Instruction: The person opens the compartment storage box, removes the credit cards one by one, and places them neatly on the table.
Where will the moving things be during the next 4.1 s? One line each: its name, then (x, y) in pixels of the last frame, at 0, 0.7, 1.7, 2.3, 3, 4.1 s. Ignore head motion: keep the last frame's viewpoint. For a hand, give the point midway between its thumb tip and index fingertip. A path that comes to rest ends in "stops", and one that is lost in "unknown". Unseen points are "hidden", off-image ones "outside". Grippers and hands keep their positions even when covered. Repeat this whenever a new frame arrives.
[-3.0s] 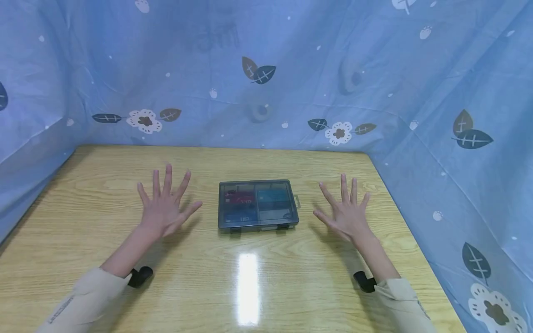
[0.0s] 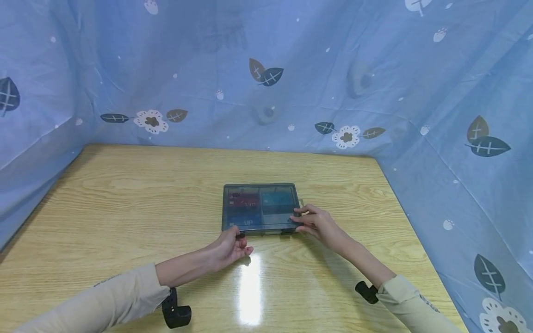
translucent gray storage box lid: (261, 206) (261, 206) (261, 206) (261, 206) (260, 207) (265, 171)
left hand: (242, 237) (245, 244) (294, 230) (289, 244) (234, 218) (229, 165)

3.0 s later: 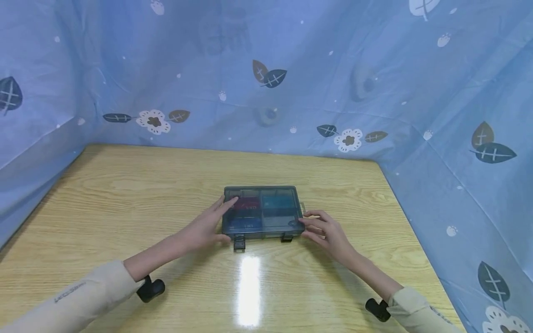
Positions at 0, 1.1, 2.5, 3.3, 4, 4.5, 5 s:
translucent gray storage box lid: (261, 209) (266, 173) (262, 168) (262, 173) stops
left hand: (235, 220) (231, 166) (232, 173) (231, 176) (223, 195) (221, 221) (230, 221)

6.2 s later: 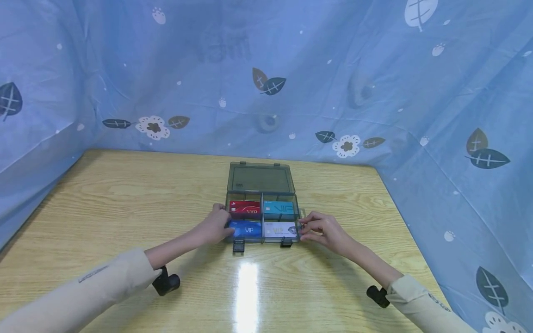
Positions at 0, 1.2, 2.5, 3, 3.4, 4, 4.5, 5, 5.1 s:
dark blue VIP card: (245, 228) (242, 225) (213, 215) (201, 209) (198, 202) (196, 190) stops
left hand: (231, 232) (235, 224) (201, 213) (189, 207) (187, 200) (186, 189) stops

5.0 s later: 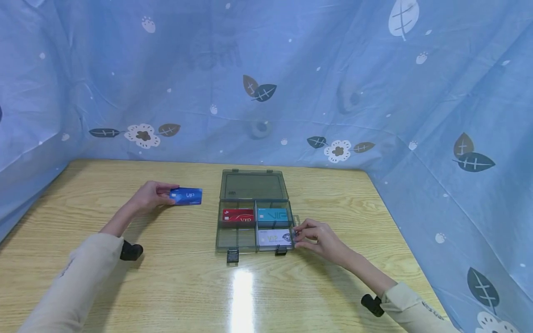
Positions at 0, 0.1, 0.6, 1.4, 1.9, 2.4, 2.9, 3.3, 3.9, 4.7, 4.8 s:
left hand: (176, 194) (175, 194) (176, 196) (179, 197) (171, 192) (177, 199) (192, 210) (207, 219) (238, 230) (263, 235) (263, 235)

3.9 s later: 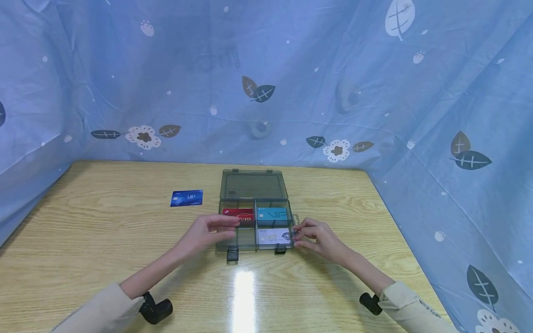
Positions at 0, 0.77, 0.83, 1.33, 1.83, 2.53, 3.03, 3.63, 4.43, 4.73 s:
left hand: (237, 229) (262, 234) (263, 234) (265, 237) unknown

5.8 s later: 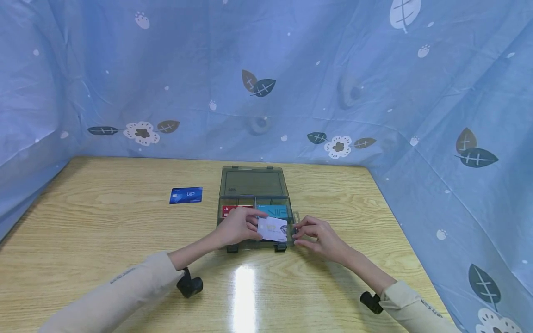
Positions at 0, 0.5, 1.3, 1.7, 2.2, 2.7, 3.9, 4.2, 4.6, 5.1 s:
white credit card: (272, 229) (265, 226) (247, 224) (237, 223) (219, 221) (201, 223) (183, 224) (182, 223) stops
left hand: (266, 229) (257, 226) (236, 223) (225, 222) (208, 222) (190, 222) (172, 225) (171, 224) stops

